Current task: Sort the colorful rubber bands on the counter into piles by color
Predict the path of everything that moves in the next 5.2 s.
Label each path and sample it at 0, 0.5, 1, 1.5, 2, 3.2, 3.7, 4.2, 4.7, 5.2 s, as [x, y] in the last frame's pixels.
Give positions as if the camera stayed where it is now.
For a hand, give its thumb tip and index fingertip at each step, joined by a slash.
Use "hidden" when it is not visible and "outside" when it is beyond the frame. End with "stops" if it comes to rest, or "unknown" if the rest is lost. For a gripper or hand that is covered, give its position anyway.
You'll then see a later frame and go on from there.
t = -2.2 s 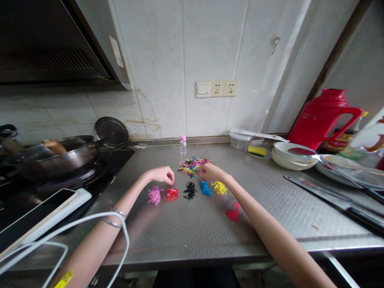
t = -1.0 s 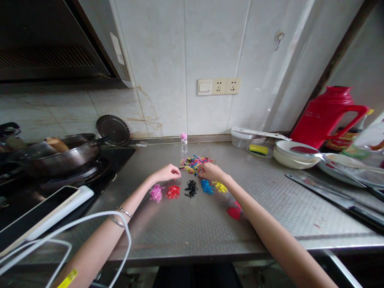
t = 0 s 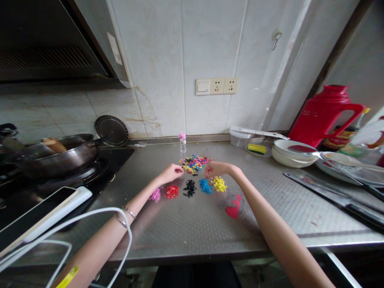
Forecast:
black rubber band: hidden [197, 174] [194, 175] [189, 180] hidden hidden hidden hidden hidden hidden
red rubber band: hidden hidden hidden hidden hidden [189, 170] [179, 175] [171, 186] hidden hidden
yellow rubber band: hidden hidden hidden hidden hidden hidden hidden [194, 172] [200, 166] [217, 171]
left hand: [185, 174]/[185, 175] [194, 174]/[195, 176] [191, 174]/[192, 177] [188, 181]/[188, 182] [185, 167]/[185, 168] [189, 172]/[189, 173] [179, 176]/[180, 177] [170, 188]/[170, 188] [175, 179]/[174, 182] [175, 168]/[175, 168]
right hand: [210, 177]/[210, 180] [211, 167]/[209, 170] [207, 166]/[204, 164] [205, 166]/[203, 167] [209, 164]/[208, 165] [210, 171]/[207, 174] [204, 169]/[200, 169] [196, 173]/[194, 172] [201, 166]/[200, 167] [220, 170]/[218, 171]

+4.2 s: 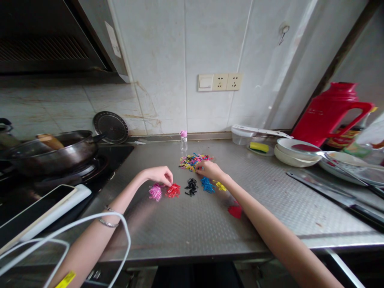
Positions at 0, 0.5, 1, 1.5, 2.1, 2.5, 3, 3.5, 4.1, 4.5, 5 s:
yellow rubber band: [196, 170] [202, 164] [219, 169] hidden hidden hidden hidden hidden hidden hidden hidden
black rubber band: hidden hidden [181, 166] [181, 165] [182, 167] [193, 183] hidden hidden hidden hidden hidden
left hand: [171, 186]/[172, 187] [176, 178]/[175, 180] [176, 166]/[176, 166] [179, 167]/[180, 167] [181, 168]/[182, 169] [192, 183]/[193, 183] [188, 175]/[189, 176] [186, 168]/[186, 169] [200, 170]/[202, 170] [201, 169]/[203, 171] [201, 172]/[202, 174]
right hand: [198, 171]/[196, 170] [203, 164]/[202, 165] [222, 169]/[220, 170] [222, 168]/[217, 168] [214, 165]/[211, 167] [205, 168]/[202, 167] [206, 166]/[204, 166] [211, 171]/[208, 173] [215, 165]/[211, 167] [214, 165]/[210, 167] [211, 170]/[204, 168]

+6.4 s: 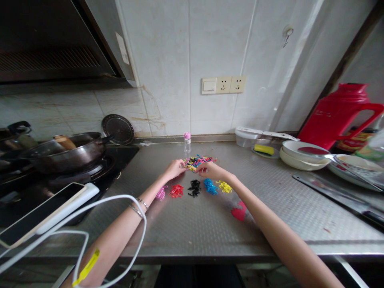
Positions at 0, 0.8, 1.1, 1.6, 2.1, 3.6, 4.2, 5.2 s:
pink rubber band: [185, 167] [182, 163] [167, 175] [159, 186] hidden hidden hidden hidden
yellow rubber band: hidden hidden hidden hidden [207, 166] [226, 177] hidden hidden
yellow rubber band: hidden hidden hidden hidden hidden hidden [185, 166] [222, 179]
left hand: [188, 169]/[185, 168] [181, 165]/[182, 166] [167, 176]/[167, 178] [159, 186]/[159, 188] [181, 181]/[181, 183] [189, 159]/[190, 159] [183, 166]/[185, 167] [220, 180]/[222, 179]
right hand: [202, 174]/[196, 174] [213, 166]/[208, 166] [210, 168]/[206, 167] [207, 168]/[206, 168] [210, 166]/[209, 167] [227, 177]/[225, 178] [226, 174]/[224, 175] [235, 168]/[232, 169]

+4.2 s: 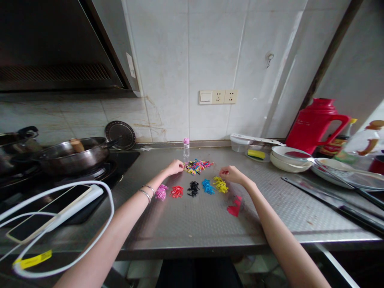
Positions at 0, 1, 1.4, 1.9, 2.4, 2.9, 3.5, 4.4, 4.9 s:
yellow rubber band: [184, 169] [219, 180] hidden hidden hidden hidden hidden hidden hidden
blue rubber band: hidden hidden hidden hidden [199, 171] [206, 178] hidden hidden hidden
blue rubber band: hidden hidden hidden hidden hidden hidden hidden [187, 165] [213, 179]
left hand: [183, 169]/[184, 170] [217, 181]/[219, 181] [195, 165]/[195, 167] [171, 165]/[170, 166] [171, 166]/[171, 167] [171, 167]/[171, 168] [177, 165]/[178, 165] [189, 163]/[186, 166] [213, 177]/[214, 178]
right hand: [223, 175]/[220, 177] [230, 170]/[228, 171] [225, 171]/[221, 171] [206, 171]/[201, 170] [203, 172]/[200, 170] [208, 178]/[206, 179] [212, 170]/[208, 170] [214, 170]/[211, 170] [218, 167]/[215, 166]

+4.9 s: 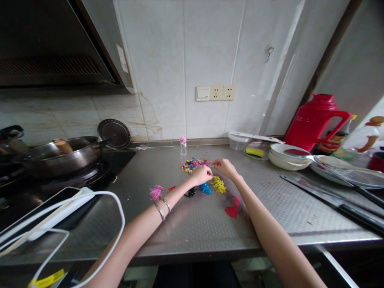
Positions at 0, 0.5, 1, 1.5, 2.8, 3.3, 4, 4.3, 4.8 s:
blue rubber band: hidden hidden hidden [206, 162] [203, 176] hidden hidden hidden hidden
pink rubber band: hidden hidden hidden hidden hidden [189, 170] [182, 165] [167, 171] [153, 188]
left hand: [211, 176]/[212, 177] [200, 168]/[200, 169] [170, 164]/[170, 164] [168, 166]/[168, 166] [171, 168]/[172, 168] [189, 171]/[189, 171] [183, 166]/[183, 166] [167, 172]/[166, 172] [151, 187]/[153, 189]
right hand: [216, 166]/[213, 165] [215, 167]/[213, 166] [214, 167]/[212, 167] [207, 164]/[205, 162] [206, 177]/[202, 178] [210, 178]/[206, 178] [213, 178]/[209, 178] [211, 174]/[206, 173] [200, 175]/[198, 174]

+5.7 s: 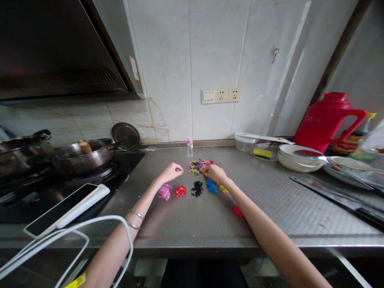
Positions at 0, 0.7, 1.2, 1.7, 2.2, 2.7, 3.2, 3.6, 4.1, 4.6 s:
pink rubber band: hidden hidden hidden [195, 168] [175, 179] [165, 185] hidden hidden hidden hidden
yellow rubber band: hidden hidden hidden hidden hidden hidden hidden hidden [205, 170] [220, 170]
left hand: [182, 172]/[183, 174] [196, 171]/[197, 170] [198, 170]/[197, 171] [197, 169]/[197, 169] [173, 177]/[174, 178] [164, 186]/[165, 186] [184, 170]/[184, 171] stops
right hand: [206, 174]/[205, 174] [202, 179]/[200, 181] [207, 174]/[203, 176] [208, 173]/[205, 174] [210, 173]/[207, 173] [211, 172]/[207, 172] [214, 171]/[210, 170] [210, 172]/[209, 172] [206, 171]/[206, 172] [220, 170]/[219, 171]

